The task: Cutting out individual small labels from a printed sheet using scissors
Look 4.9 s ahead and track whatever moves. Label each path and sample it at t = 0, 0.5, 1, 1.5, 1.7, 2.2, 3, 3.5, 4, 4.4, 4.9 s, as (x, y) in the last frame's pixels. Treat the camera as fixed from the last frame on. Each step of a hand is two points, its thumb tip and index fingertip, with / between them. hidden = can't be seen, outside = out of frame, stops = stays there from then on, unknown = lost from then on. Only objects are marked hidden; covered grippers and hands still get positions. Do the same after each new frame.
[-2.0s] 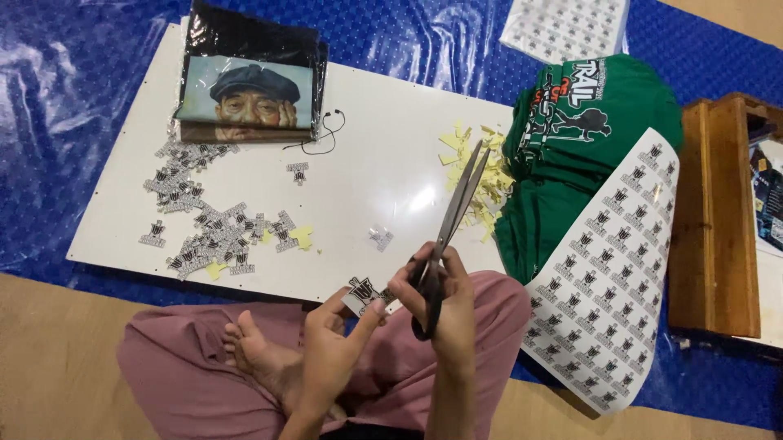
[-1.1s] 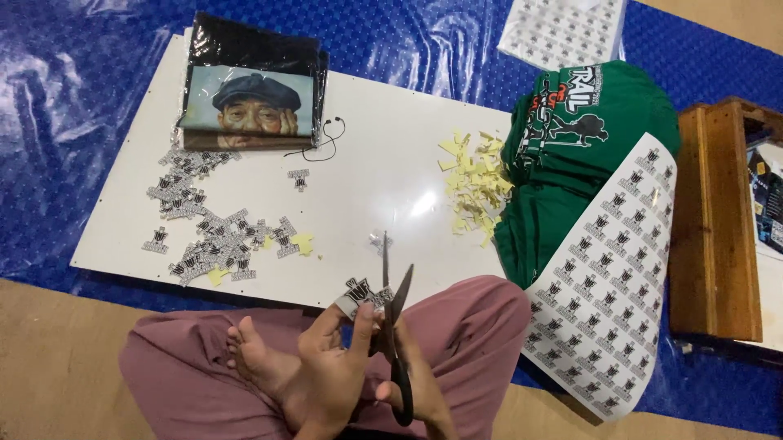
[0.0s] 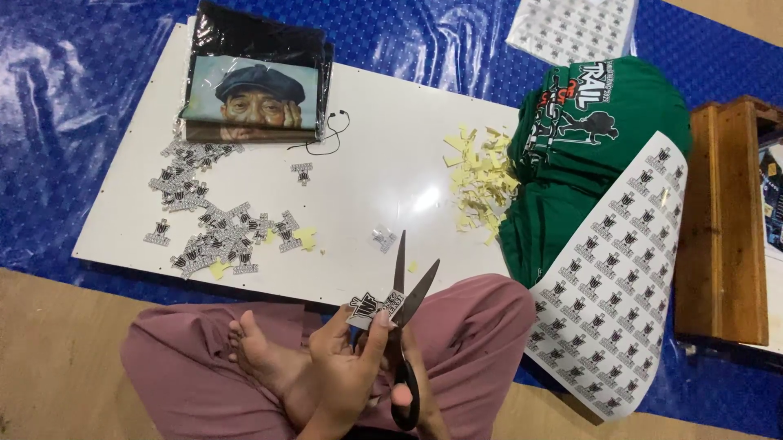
black-handled scissors: (398, 324) (396, 325) (396, 325) (393, 326) (389, 327) (387, 329) (377, 334) stops
small black-and-white logo label: (373, 308) (373, 309) (370, 307) (364, 299) (361, 298) (360, 295) (353, 291) (356, 296) stops
left hand: (381, 315)/(384, 324) (381, 316)/(383, 325) (379, 313)/(375, 336) (369, 309)/(370, 325) (364, 308)/(366, 309) (358, 308)/(357, 301) (348, 303)/(347, 300) (364, 301)/(363, 321) (364, 305)/(360, 312) (363, 301)/(353, 330) (363, 303)/(349, 330)
right hand: (407, 394)/(384, 303) (405, 392)/(379, 307) (406, 391)/(376, 315) (409, 391)/(374, 311) (409, 395)/(369, 324) (406, 395)/(367, 346) (399, 400)/(358, 354) (412, 401)/(354, 332) (405, 399)/(354, 321) (408, 399)/(353, 334) (408, 399)/(353, 323)

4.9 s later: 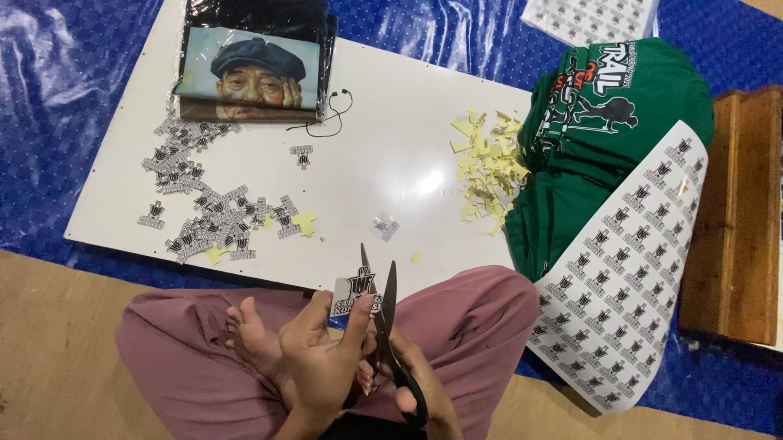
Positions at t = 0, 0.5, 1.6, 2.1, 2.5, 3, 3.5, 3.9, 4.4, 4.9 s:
small black-and-white logo label: (357, 292) (362, 302) (363, 310) (362, 313) (355, 302) (364, 300) stops
left hand: (365, 297)/(349, 324) (373, 307)/(365, 308) (377, 311)/(370, 317) (376, 312)/(371, 318) (362, 307)/(360, 303) (374, 310)/(371, 295) (384, 315)/(376, 305) (384, 313)/(374, 303) (381, 311)/(371, 306) (377, 313)/(363, 314)
right hand: (410, 402)/(354, 317) (420, 402)/(357, 327) (418, 404)/(373, 316) (420, 406)/(367, 314) (414, 408)/(367, 341) (424, 414)/(372, 316) (426, 413)/(374, 319) (424, 409)/(380, 314) (418, 409)/(381, 320) (423, 411)/(390, 333)

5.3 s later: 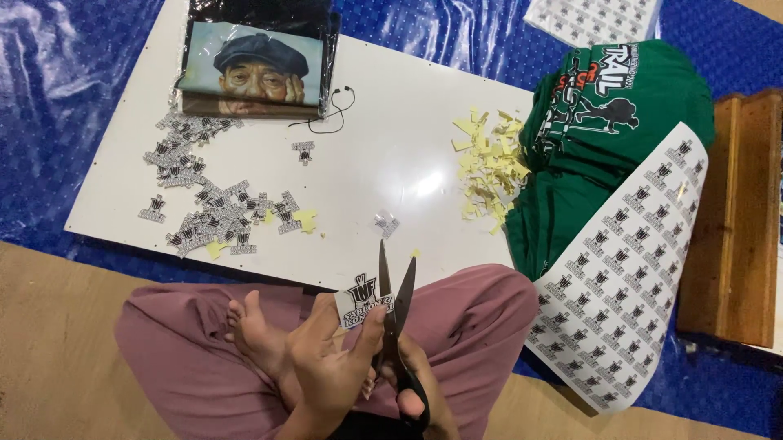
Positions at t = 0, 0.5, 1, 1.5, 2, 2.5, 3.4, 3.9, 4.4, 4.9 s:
black-handled scissors: (390, 334) (389, 336) (384, 337) (378, 341) (376, 343) (375, 344) (374, 342) (374, 340) (395, 337) (396, 337)
small black-and-white logo label: (363, 301) (362, 298) (357, 292) (361, 289) (368, 287) (371, 290) (369, 283) (369, 281) (367, 310) (369, 314)
left hand: (379, 309)/(349, 341) (372, 310)/(353, 339) (362, 305)/(353, 317) (358, 303)/(347, 326) (358, 307)/(348, 323) (364, 306)/(349, 331) (364, 301)/(349, 325) (361, 297)/(353, 319) (383, 315)/(377, 312) (386, 317)/(380, 319)
right hand: (419, 405)/(362, 337) (414, 406)/(365, 352) (409, 406)/(364, 362) (413, 417)/(369, 372) (409, 414)/(366, 373) (414, 417)/(364, 375) (411, 409)/(356, 369) (409, 412)/(361, 367) (397, 380)/(377, 323) (417, 413)/(369, 316)

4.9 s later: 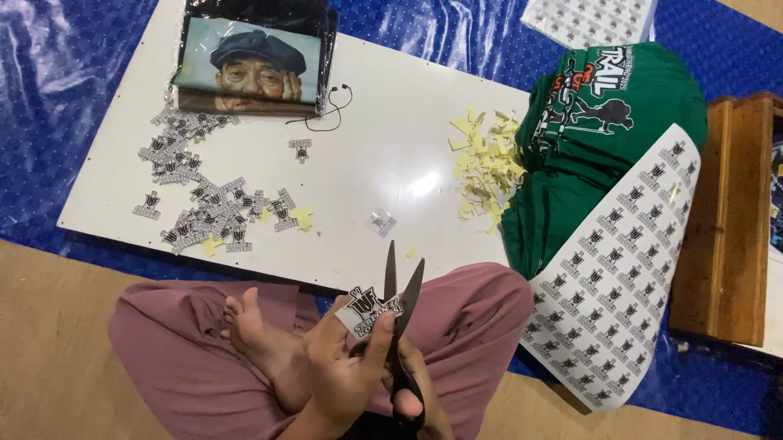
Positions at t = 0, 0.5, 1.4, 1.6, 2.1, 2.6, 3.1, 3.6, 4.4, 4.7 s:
black-handled scissors: (394, 334) (394, 332) (393, 334) (397, 335) (399, 335) (399, 334) (395, 335) (387, 336) (392, 318) (393, 317)
small black-and-white logo label: (367, 310) (369, 310) (365, 307) (370, 313) (373, 319) (374, 318) (366, 309) (362, 295) (375, 282) (376, 279)
left hand: (385, 314)/(378, 315) (385, 314)/(378, 317) (381, 315)/(374, 309) (387, 317)/(381, 316) (392, 319)/(389, 320) (391, 320)/(389, 319) (378, 315)/(379, 310) (363, 305)/(360, 322) (379, 294)/(360, 320) (380, 290)/(362, 319)
right hand: (415, 409)/(367, 313) (417, 407)/(366, 308) (409, 396)/(372, 318) (394, 355)/(374, 313) (398, 349)/(382, 319) (413, 384)/(374, 316) (401, 381)/(367, 318) (407, 403)/(363, 347) (404, 392)/(376, 300) (403, 387)/(376, 300)

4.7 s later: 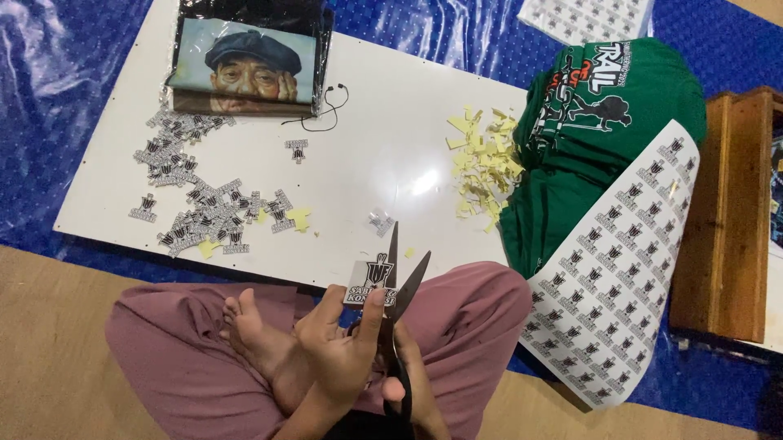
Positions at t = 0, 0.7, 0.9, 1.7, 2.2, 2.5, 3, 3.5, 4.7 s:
small black-and-white logo label: (372, 281) (384, 291) (383, 290) (376, 282) (384, 269) (385, 273) stops
left hand: (376, 292)/(358, 321) (393, 298)/(384, 302) (392, 299)/(384, 303) (374, 293)/(362, 311) (380, 295)/(372, 306) (381, 295)/(371, 315) (382, 298)/(373, 316) (384, 301)/(378, 317) (376, 299)/(371, 314)
right hand: (400, 390)/(373, 301) (408, 372)/(376, 298) (412, 373)/(384, 296) (414, 393)/(369, 314) (408, 388)/(364, 313) (412, 385)/(375, 300) (414, 395)/(375, 302) (403, 369)/(387, 316) (415, 398)/(365, 311)

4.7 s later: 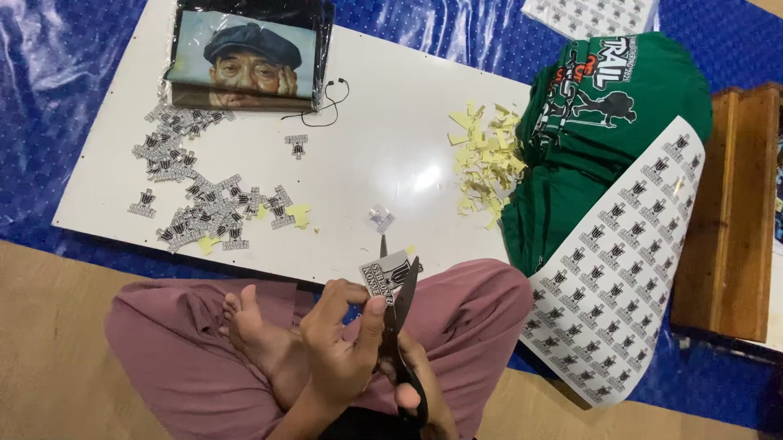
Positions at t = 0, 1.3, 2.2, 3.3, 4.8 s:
right hand: (413, 398)/(365, 309) (416, 404)/(359, 319) (413, 402)/(357, 324) (417, 404)/(359, 327) (421, 404)/(362, 319)

